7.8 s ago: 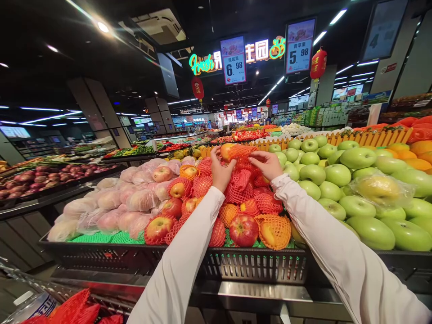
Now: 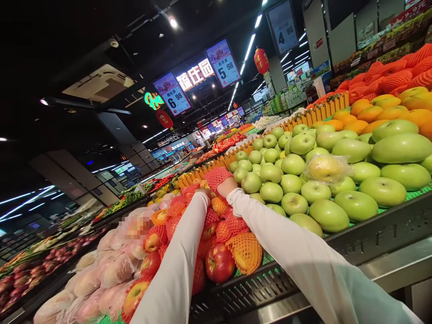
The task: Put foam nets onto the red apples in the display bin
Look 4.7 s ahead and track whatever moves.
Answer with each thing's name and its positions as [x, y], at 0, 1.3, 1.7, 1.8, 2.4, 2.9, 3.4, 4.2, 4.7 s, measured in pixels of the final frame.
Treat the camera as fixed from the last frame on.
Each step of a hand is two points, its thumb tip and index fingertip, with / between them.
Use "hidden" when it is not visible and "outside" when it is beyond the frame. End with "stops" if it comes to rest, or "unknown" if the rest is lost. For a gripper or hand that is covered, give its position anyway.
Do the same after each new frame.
red apple: hidden [207, 186] [188, 186] [188, 185] [208, 184] [211, 181] [209, 183] [208, 172] [200, 181]
red foam net: [218, 177] [214, 184] [190, 186] [189, 185] [202, 184] [204, 182] [200, 183] [204, 172] [193, 181]
right hand: [211, 178]/[205, 175] [206, 182]/[202, 179] [199, 188]/[196, 190] [201, 185]/[198, 187] [202, 196]/[208, 176] [206, 191]/[214, 176] [204, 192]/[213, 177] [205, 176]/[216, 168] [200, 190]/[206, 175]

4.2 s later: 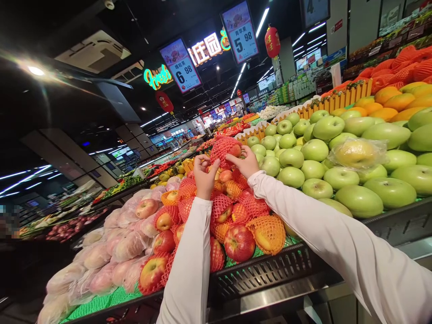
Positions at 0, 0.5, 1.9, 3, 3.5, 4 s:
red apple: [227, 151] [218, 160] hidden hidden hidden hidden
red foam net: [225, 149] [212, 160] [226, 169] hidden hidden hidden
left hand: [220, 160]/[208, 160] [210, 159]/[205, 155] [220, 176]/[225, 176] unknown
right hand: [224, 155]/[234, 148] [218, 170]/[224, 155] [224, 163]/[226, 161] [244, 150]/[244, 151] [243, 150]/[243, 151] [239, 152]/[240, 153]

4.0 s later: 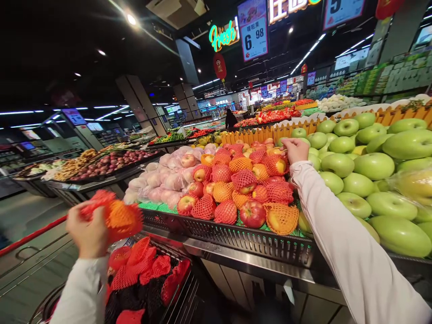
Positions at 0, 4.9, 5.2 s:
red-yellow apple: hidden [253, 140] [260, 146]
left hand: [101, 208]/[102, 200] [243, 128]/[253, 132] [257, 136]/[260, 139]
right hand: [282, 141]/[282, 142] [256, 160]/[259, 145] [257, 157]/[262, 142]

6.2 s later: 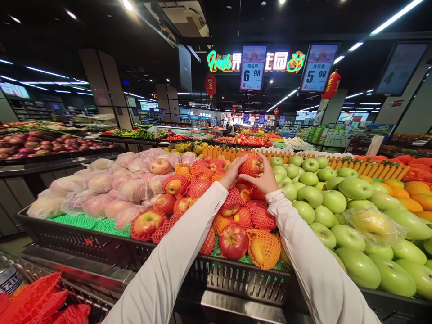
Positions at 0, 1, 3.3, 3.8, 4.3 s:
red-yellow apple: [251, 166] [218, 160] hidden hidden hidden
red foam net: [250, 166] [219, 158] hidden hidden hidden
left hand: [247, 155]/[249, 157] [225, 169]/[218, 152] unknown
right hand: [241, 174]/[256, 153] [244, 171]/[256, 157] [254, 161]/[254, 161] [254, 161]/[255, 160] [257, 161]/[259, 160]

